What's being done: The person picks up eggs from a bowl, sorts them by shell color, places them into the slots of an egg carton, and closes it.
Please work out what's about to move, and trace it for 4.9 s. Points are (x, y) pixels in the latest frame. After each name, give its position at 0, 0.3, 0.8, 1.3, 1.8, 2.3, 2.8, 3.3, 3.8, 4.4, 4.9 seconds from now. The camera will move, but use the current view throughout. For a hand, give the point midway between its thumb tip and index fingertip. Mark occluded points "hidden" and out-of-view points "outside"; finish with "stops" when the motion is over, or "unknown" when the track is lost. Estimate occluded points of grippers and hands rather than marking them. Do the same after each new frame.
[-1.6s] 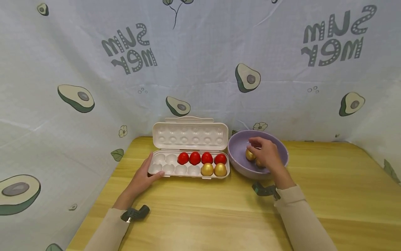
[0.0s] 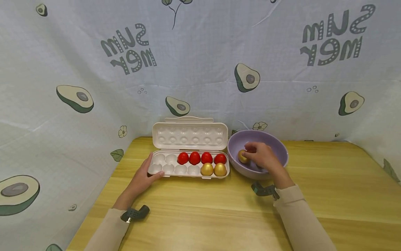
golden egg: (244, 156) (242, 156) (240, 158) (240, 160) (240, 160) (241, 157) (241, 152) (240, 147) (236, 144) (228, 144) (218, 145)
right hand: (252, 151) (250, 153) (247, 157) (247, 160) (247, 160) (247, 159) (247, 154) (247, 147) (244, 143) (236, 144) (225, 143)

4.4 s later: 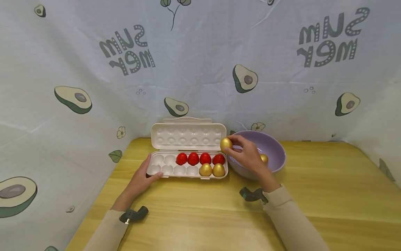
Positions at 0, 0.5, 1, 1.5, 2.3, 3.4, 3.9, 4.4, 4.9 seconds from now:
golden egg: (226, 144) (217, 145) (207, 145) (200, 150) (195, 159) (193, 166) (192, 169) stops
right hand: (234, 144) (223, 144) (214, 144) (206, 149) (201, 160) (198, 168) (198, 170) (200, 168) (205, 160)

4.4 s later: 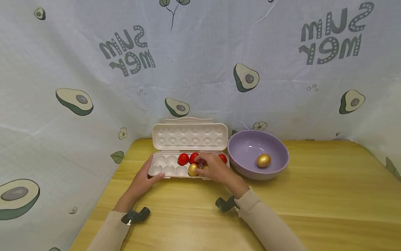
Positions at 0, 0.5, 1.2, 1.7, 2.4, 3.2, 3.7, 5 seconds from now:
golden egg: (263, 160) (263, 160) (263, 160) (263, 160) (263, 160) (263, 160) (260, 162) (255, 161)
right hand: (201, 169) (207, 160) (222, 150) (243, 149) (264, 148) (266, 152) (264, 157) (262, 162)

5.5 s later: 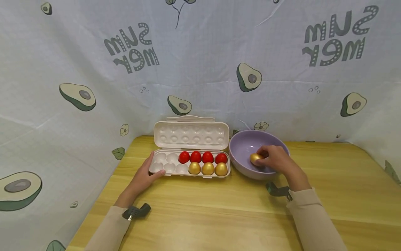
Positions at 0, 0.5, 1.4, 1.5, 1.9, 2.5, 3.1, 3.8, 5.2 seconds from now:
golden egg: (257, 160) (256, 157) (253, 145) (253, 144) (251, 142) (246, 141) (237, 143) (221, 143) (189, 151)
right hand: (264, 161) (264, 159) (263, 145) (262, 144) (260, 141) (255, 139) (246, 143) (230, 143) (195, 151)

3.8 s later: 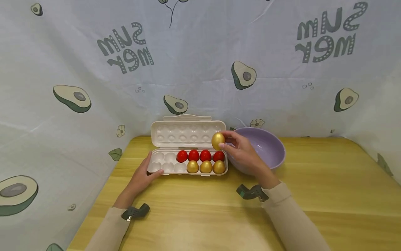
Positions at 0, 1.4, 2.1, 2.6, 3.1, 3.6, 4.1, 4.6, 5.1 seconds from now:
golden egg: (218, 141) (187, 150) (180, 159) (179, 161) (180, 163) (179, 164) stops
right hand: (227, 140) (192, 150) (186, 159) (184, 162) (184, 164) (184, 166) (183, 166) (183, 165) (186, 163)

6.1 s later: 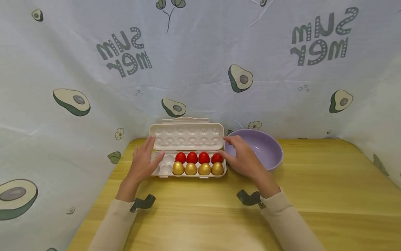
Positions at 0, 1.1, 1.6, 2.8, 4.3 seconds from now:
white plastic egg carton: (187, 150) (187, 150) (187, 150) (187, 150) (184, 158)
left hand: (166, 145) (167, 146) (164, 146) (155, 129) (152, 139)
right hand: (229, 146) (254, 142) unknown

